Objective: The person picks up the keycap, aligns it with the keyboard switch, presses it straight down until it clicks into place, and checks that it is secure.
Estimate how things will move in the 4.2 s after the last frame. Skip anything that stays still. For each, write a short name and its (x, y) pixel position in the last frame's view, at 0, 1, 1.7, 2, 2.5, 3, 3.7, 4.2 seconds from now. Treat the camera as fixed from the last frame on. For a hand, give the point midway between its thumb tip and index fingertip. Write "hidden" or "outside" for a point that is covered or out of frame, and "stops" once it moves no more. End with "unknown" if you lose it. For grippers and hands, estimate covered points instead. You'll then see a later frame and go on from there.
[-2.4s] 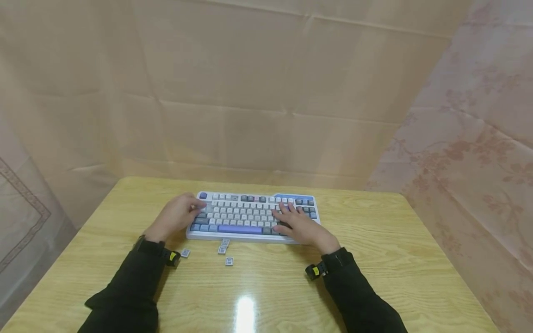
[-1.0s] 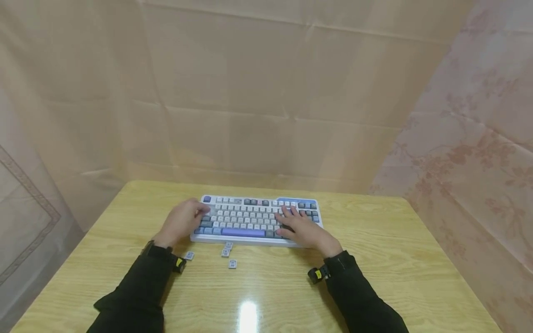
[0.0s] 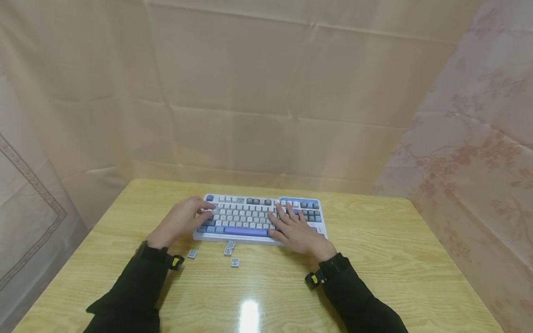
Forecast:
white keycap: (192, 253) hidden (194, 251) (199, 243) (203, 235) (205, 228) (203, 226) (202, 223)
left hand: (215, 212) (200, 253) (197, 255) (201, 248) (207, 239) (209, 233) (205, 231) (208, 226)

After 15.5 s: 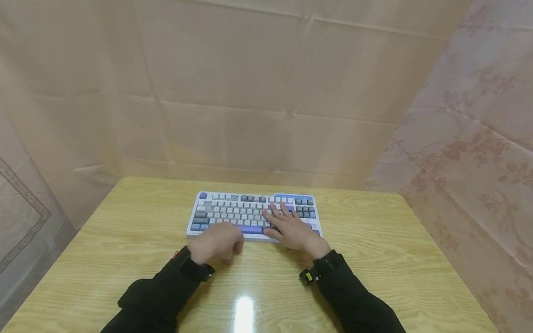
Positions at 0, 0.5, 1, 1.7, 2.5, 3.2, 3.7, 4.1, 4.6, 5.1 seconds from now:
white keycap: hidden (235, 229) (230, 219) (226, 217) (221, 211) (210, 205) stops
left hand: (236, 257) (240, 234) (233, 221) (229, 219) (224, 213) (213, 205) (212, 208) stops

